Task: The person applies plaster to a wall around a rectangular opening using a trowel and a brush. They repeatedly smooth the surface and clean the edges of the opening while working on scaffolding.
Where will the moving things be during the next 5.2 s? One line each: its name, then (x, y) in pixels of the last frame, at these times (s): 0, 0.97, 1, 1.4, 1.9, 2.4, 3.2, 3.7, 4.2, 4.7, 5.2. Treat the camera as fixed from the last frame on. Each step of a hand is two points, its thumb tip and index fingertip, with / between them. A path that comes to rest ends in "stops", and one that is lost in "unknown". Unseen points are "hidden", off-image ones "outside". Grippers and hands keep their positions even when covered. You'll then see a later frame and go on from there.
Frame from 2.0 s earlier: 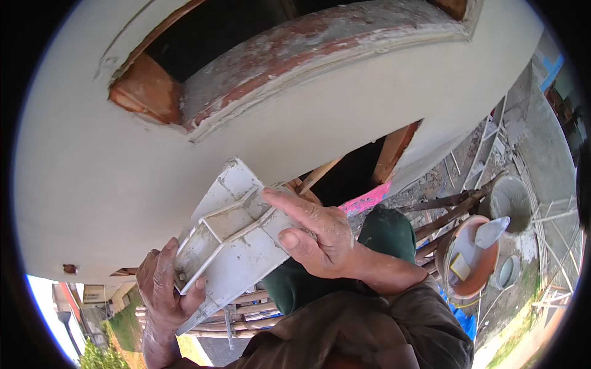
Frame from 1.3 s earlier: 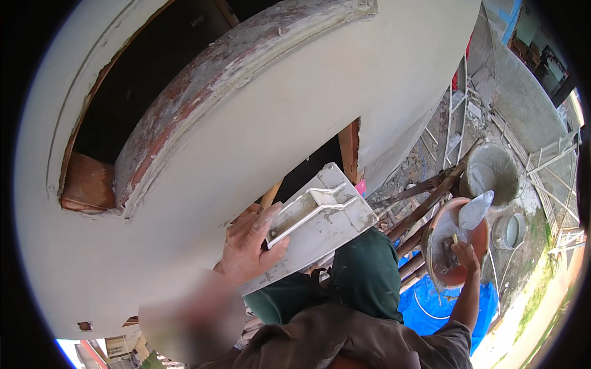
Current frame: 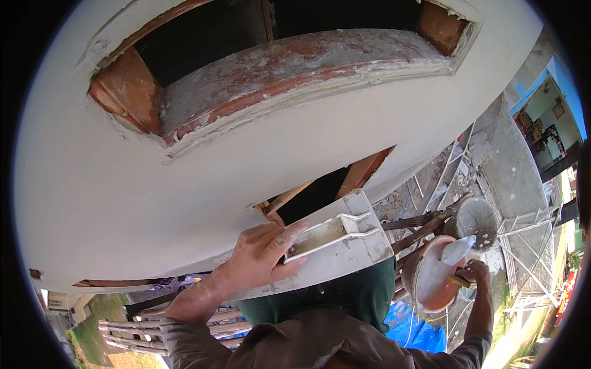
white plastic plastering float: (328, 242) (229, 275) (231, 274) (223, 272) (224, 274) (203, 274) (219, 282) (255, 276) (258, 276) (220, 288) (225, 292)
yellow sponge float with wooden handle: (461, 278) (405, 89) (379, 99) (355, 120) (296, 129) (212, 177) (468, 105) (469, 104) (428, 108) (289, 127) (236, 210)
left hand: (299, 256)/(304, 219) (206, 297)/(186, 267) (206, 297)/(187, 267) (197, 292)/(181, 264) (199, 294)/(180, 265) (186, 290)/(171, 266) (208, 302)/(191, 279) (245, 294)/(226, 270) (241, 292)/(226, 268) (204, 300)/(191, 281) (206, 302)/(196, 278)
right hand: (458, 271)/(469, 263) (411, 93)/(417, 94) (391, 95)/(400, 96) (370, 122)/(385, 120) (310, 143)/(333, 136) (234, 183)/(242, 168) (471, 99)/(471, 109) (472, 100)/(469, 104) (417, 114)/(422, 112) (288, 150)/(311, 131) (249, 221)/(251, 201)

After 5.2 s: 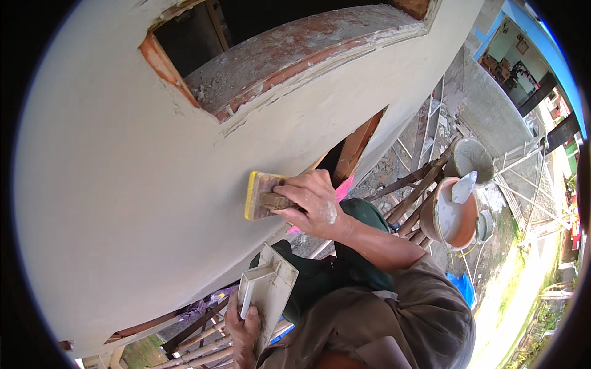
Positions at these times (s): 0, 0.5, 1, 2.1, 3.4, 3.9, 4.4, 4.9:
white plastic plastering float: (268, 291) (387, 180) (433, 107) (469, 115) (318, 166) (294, 167) (303, 160) (325, 142)
yellow sponge float with wooden handle: (266, 196) (454, 215) (451, 229) stops
left hand: (253, 308)/(234, 287) (364, 215)/(357, 179) (427, 138)/(442, 112) (384, 168)/(379, 156) (354, 212)/(333, 176) (301, 204)/(318, 176) (302, 202)/(316, 179) (304, 200)/(317, 180)
right hand: (278, 206)/(278, 182) (452, 219)/(458, 217) (451, 126)/(456, 112) (478, 101)/(479, 92) (352, 186)/(309, 94) (320, 185)/(275, 98) (325, 172)/(286, 89) (344, 150)/(312, 71)

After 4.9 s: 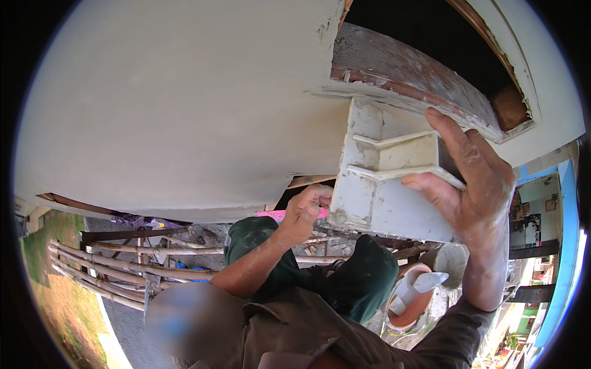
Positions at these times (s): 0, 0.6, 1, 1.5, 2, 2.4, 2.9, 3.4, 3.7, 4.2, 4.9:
white plastic plastering float: (399, 171) (431, 170) (450, 171) (469, 171) (481, 172) (490, 172) (499, 174) (502, 175) (503, 176) (498, 206) (449, 272)
left hand: (314, 200)/(331, 191) (314, 205)/(331, 192) (313, 208)/(332, 195) (328, 216)/(337, 199) (343, 210)/(344, 199) (348, 204)/(346, 197) (347, 203)/(345, 195) (345, 201)/(344, 194) (345, 202)/(344, 195) (370, 215)/(361, 205) (319, 251)/(315, 235)
right hand: (406, 189)/(434, 109) (434, 184)/(461, 121) (453, 184)/(475, 135) (470, 183)/(489, 138) (483, 184)/(498, 142) (492, 184)/(506, 146) (501, 180)/(512, 150) (505, 178)/(513, 153) (507, 176)/(514, 154) (510, 203)/(513, 186) (379, 229)/(380, 233)

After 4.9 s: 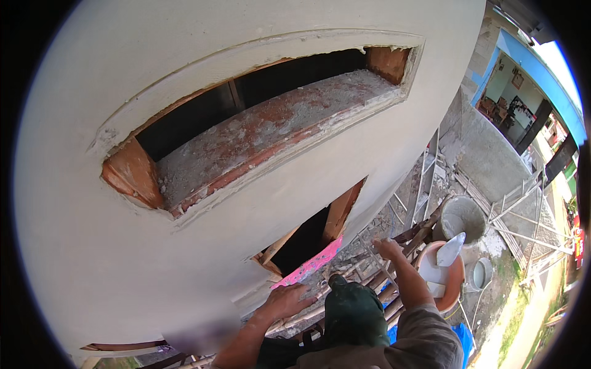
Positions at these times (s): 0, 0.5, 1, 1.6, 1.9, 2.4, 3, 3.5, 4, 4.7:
white plastic plastering float: (455, 237) (446, 282) (444, 287) (434, 272) (443, 272) (490, 238) (324, 91) (276, 77) (338, 58) (290, 71)
left hand: (317, 299)/(309, 287) (285, 289)/(283, 281) (309, 272)/(301, 267) (312, 268)/(304, 263) (312, 264)/(306, 258) (314, 266)/(308, 260) (320, 267)/(313, 260) (319, 265)/(312, 258) (317, 268)/(311, 261) (318, 270)/(311, 262)
right hand: (374, 241)/(379, 242) (452, 264)/(459, 264) (418, 276)/(421, 276) (423, 271)/(430, 268) (427, 278)/(434, 276) (477, 230)/(479, 228) (292, 172)/(272, 106) (240, 167)/(230, 93) (296, 130)/(300, 64) (257, 153)/(253, 79)

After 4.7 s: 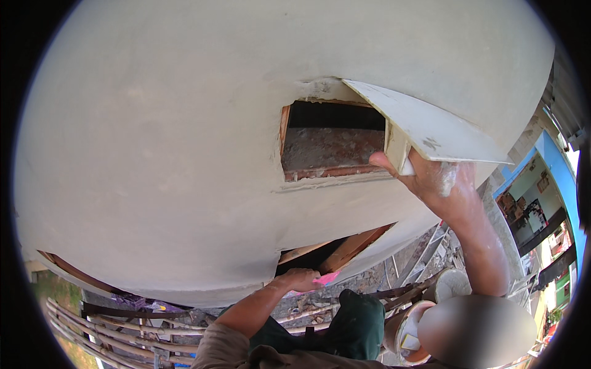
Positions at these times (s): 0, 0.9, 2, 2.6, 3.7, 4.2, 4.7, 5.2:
white plastic plastering float: (423, 127) (440, 138) (473, 147) (462, 157) (497, 153) (470, 163) (463, 157) (491, 150)
right hand: (376, 164)/(398, 119) (394, 173)/(415, 129) (443, 170)/(459, 139) (438, 177)/(441, 152) (473, 167)/(485, 150) (443, 177)/(449, 152) (437, 174)/(444, 146) (463, 166)/(475, 145)

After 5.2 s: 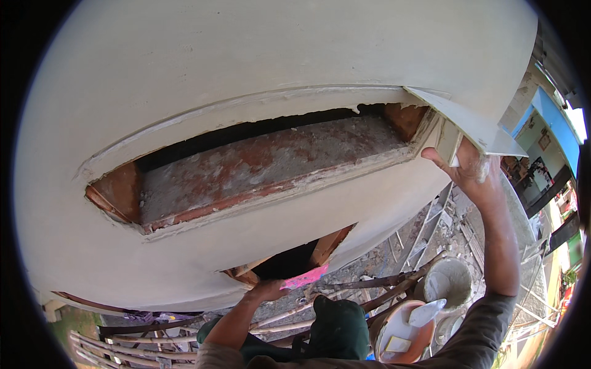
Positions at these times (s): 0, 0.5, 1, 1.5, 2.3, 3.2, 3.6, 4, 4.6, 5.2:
white plastic plastering float: (466, 125) (429, 130) (442, 121) (464, 140) (458, 125) (368, 124) (407, 115) (445, 116) (474, 119) (483, 185)
left hand: (290, 292)/(283, 286) (291, 291)/(283, 285) (289, 292)/(282, 286) (291, 291)/(284, 285) (290, 289)/(284, 284) (290, 288)/(284, 280) (288, 290)/(282, 284) (292, 292)/(284, 286) (288, 295)/(280, 290) (322, 288)/(320, 277)
right hand: (421, 154)/(437, 119) (386, 166)/(394, 131) (402, 163)/(420, 117) (417, 174)/(438, 131) (411, 156)/(435, 123) (320, 185)/(336, 131) (358, 174)/(379, 120) (407, 154)/(427, 118) (450, 144)/(464, 118) (466, 202)/(484, 191)

